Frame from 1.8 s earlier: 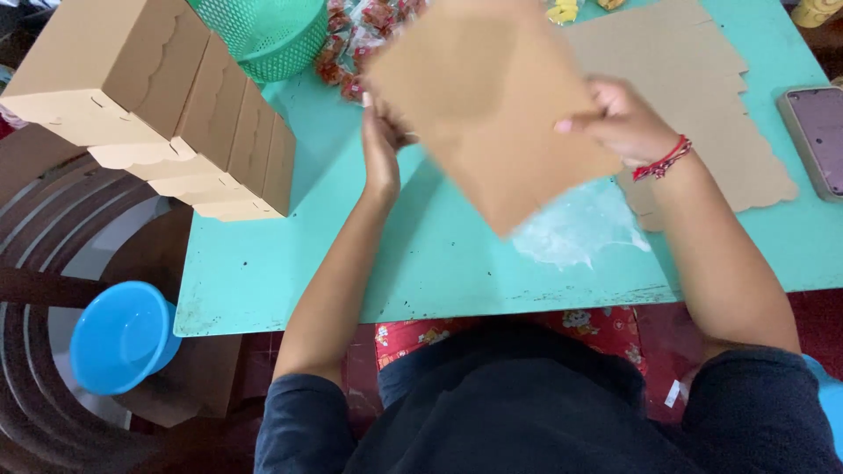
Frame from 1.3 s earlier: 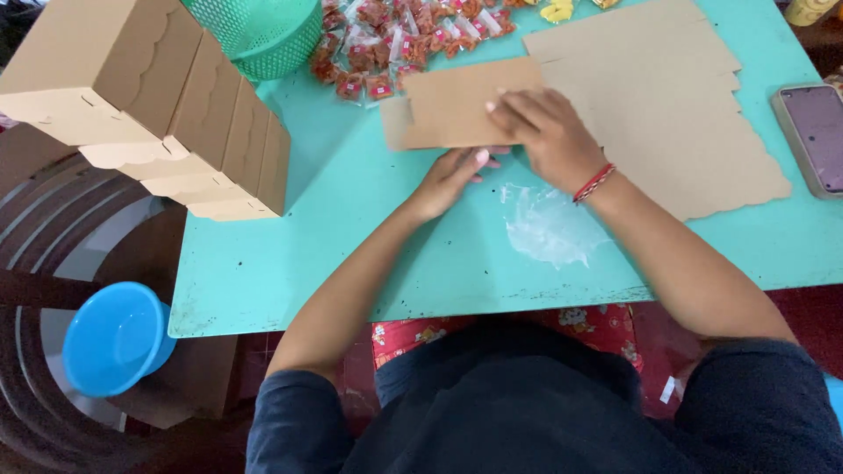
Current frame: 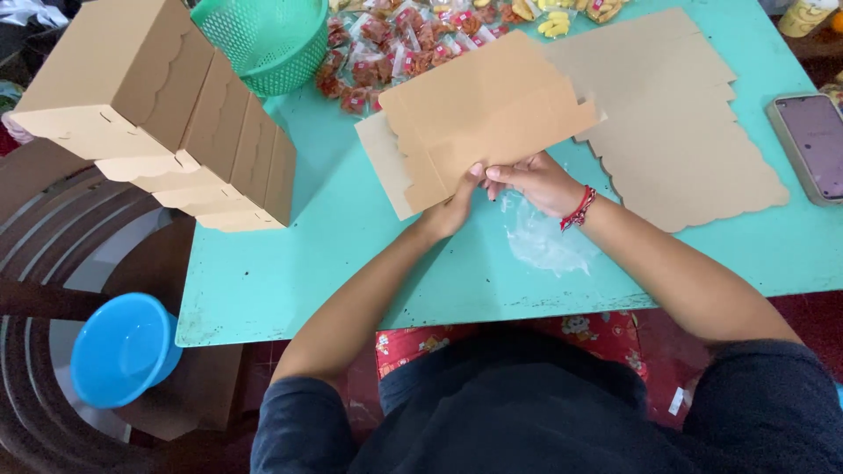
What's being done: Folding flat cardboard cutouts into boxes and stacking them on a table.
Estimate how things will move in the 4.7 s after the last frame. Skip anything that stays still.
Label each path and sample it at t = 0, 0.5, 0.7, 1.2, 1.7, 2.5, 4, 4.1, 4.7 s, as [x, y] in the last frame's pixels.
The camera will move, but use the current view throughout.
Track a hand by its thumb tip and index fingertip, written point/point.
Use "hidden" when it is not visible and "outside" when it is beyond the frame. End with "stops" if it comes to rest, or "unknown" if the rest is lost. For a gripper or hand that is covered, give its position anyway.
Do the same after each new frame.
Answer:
brown cardboard box cutout: [477, 118] [475, 119] [469, 114] [471, 117] [474, 115] [468, 128] [485, 112] [500, 95] [485, 117]
left hand: [494, 155]/[499, 168] [495, 145]/[490, 150] [494, 140]/[484, 143] [489, 145]/[472, 147] [506, 140]/[489, 141] [475, 145]/[481, 153] [442, 139]/[494, 167] [434, 136]/[482, 139] [455, 141]/[484, 140]
right hand: [493, 173]/[487, 173] [494, 171]/[490, 165] [499, 159]/[499, 161] [509, 146]/[505, 154] [516, 138]/[515, 151] [506, 149]/[498, 163] [523, 128]/[519, 141] [537, 113]/[533, 128] [523, 140]/[513, 151]

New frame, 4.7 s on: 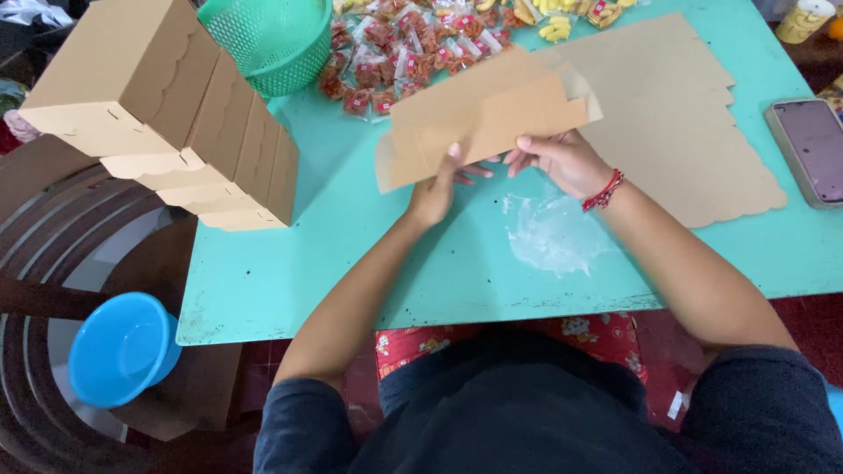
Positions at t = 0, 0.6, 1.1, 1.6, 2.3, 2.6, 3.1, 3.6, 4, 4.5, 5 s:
brown cardboard box cutout: [485, 118] [483, 123] [481, 124] [478, 135] [476, 129] [476, 135] [473, 132] [472, 134] [471, 138] [484, 117] [483, 126]
left hand: [455, 141]/[484, 142] [441, 144]/[493, 159] [449, 145]/[493, 162] [465, 155]/[501, 170] [469, 156]/[505, 170] [481, 160]/[508, 173] [480, 163]/[510, 174] [499, 172]/[506, 201] [499, 174]/[507, 202] [469, 153]/[501, 161] [479, 147]/[505, 173]
right hand: [522, 141]/[512, 153] [524, 136]/[514, 152] [523, 138]/[513, 154] [515, 142]/[506, 160] [521, 129]/[510, 158] [523, 125]/[516, 155] [526, 119]/[518, 146] [527, 117]/[526, 147] [525, 118]/[528, 147] [531, 113]/[531, 146] [516, 132]/[514, 159]

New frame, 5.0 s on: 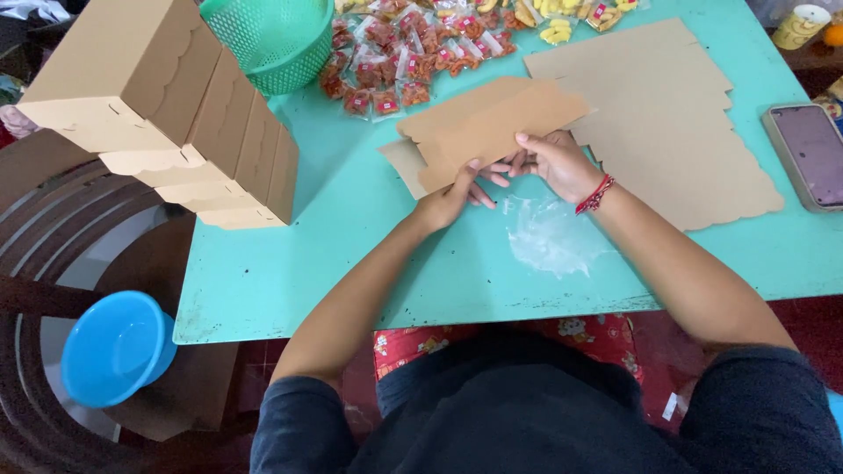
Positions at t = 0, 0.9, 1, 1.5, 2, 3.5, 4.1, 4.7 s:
brown cardboard box cutout: [485, 128] [493, 115] [494, 115] [502, 119] [497, 106] [485, 71] [526, 83] [515, 85]
left hand: [481, 148]/[506, 175] [471, 155]/[503, 165] [472, 154]/[502, 164] [477, 147]/[507, 165] [471, 150]/[488, 176] [431, 143]/[444, 153] [451, 173]/[459, 180] [438, 151]/[460, 162]
right hand: [516, 134]/[514, 161] [529, 118]/[523, 150] [527, 117]/[524, 150] [530, 117]/[524, 148] [530, 117]/[523, 144] [554, 98]/[565, 108] [628, 74]/[581, 96] [617, 83]/[575, 68]

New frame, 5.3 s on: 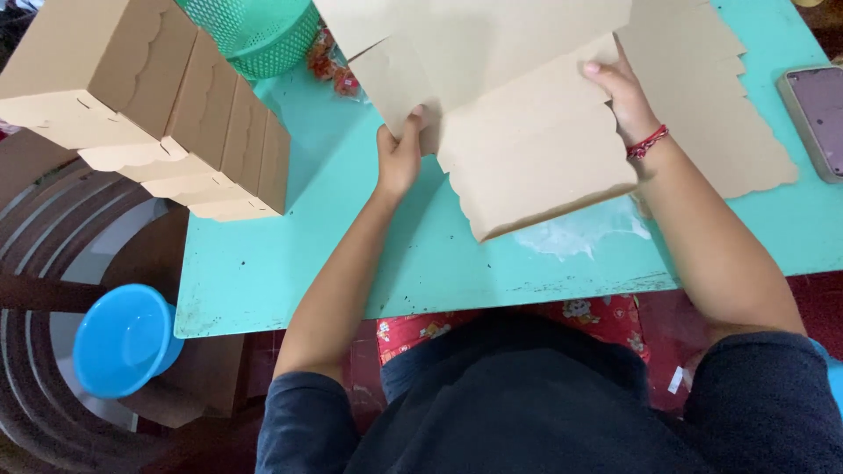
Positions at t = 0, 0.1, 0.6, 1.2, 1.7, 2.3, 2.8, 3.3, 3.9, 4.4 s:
brown cardboard box cutout: [501, 86] [500, 88] [504, 102] [508, 114] [505, 156] [510, 175] [514, 184] [522, 184] [519, 177] [514, 166]
left hand: [415, 111]/[409, 140] [424, 113]/[435, 113] [419, 117]/[423, 115] [388, 102]/[429, 90] [354, 98]/[435, 94] [388, 128]/[463, 102] [437, 160]/[478, 138] [451, 170]/[463, 139] [469, 198]/[467, 138] [450, 149]/[443, 123]
right hand: [586, 66]/[586, 26] [598, 55]/[590, 24] [604, 76]/[587, 55] [589, 70]/[586, 61] [578, 92]/[568, 69] [584, 102]/[579, 93] [584, 108]/[581, 118] [582, 101]/[581, 114] [585, 101]/[579, 118] [592, 55]/[583, 39]

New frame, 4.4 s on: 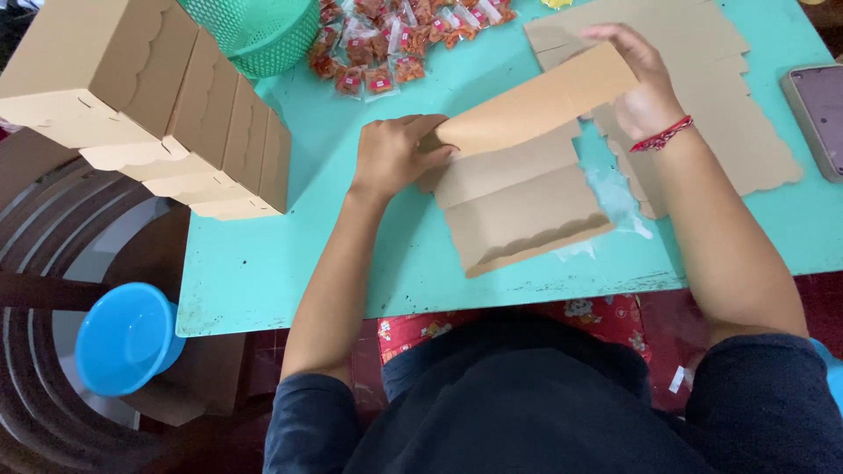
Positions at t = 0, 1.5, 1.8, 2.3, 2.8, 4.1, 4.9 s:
brown cardboard box cutout: [514, 165] [504, 165] [506, 173] [497, 174] [505, 166] [505, 172] [490, 156]
left hand: [450, 147]/[443, 122] [444, 145]/[444, 134] [479, 143]/[477, 138] [476, 148]/[478, 142] [454, 138]/[445, 148] [458, 145]/[456, 144] [404, 120]/[409, 134]
right hand: [593, 53]/[584, 37] [512, 131]/[510, 118] [506, 130]/[511, 133] [502, 135]/[503, 138] [514, 108]/[521, 128] [504, 132]/[507, 135] [544, 89]/[549, 108]

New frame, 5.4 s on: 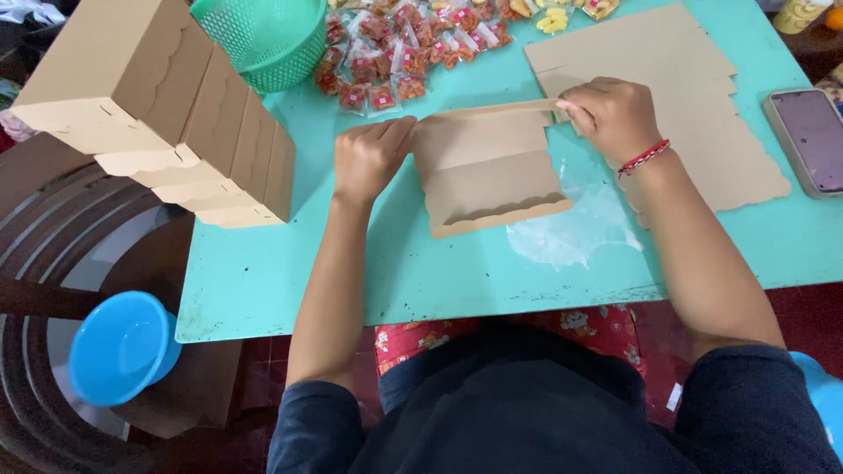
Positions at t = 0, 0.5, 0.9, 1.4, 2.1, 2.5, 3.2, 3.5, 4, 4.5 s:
brown cardboard box cutout: [487, 158] [470, 180] [464, 171] [484, 163] [465, 60] [464, 62] [462, 63] [497, 77] [526, 154] [506, 241]
left hand: [410, 121]/[407, 131] [458, 143]/[465, 137] [435, 129]/[440, 135] [421, 128]/[417, 132] [351, 98]/[363, 109] [358, 105]/[371, 112] [412, 142]/[350, 88] [394, 144]/[380, 93] [376, 121]/[388, 118] [497, 180]/[502, 168]
right hand: [564, 97]/[568, 114] [530, 126]/[543, 135] [534, 117]/[547, 127] [560, 98]/[565, 112] [626, 57]/[565, 74] [528, 121]/[537, 93] [581, 73]/[591, 65] [667, 31]/[691, 29] [620, 65]/[633, 52] [529, 115]/[531, 100]

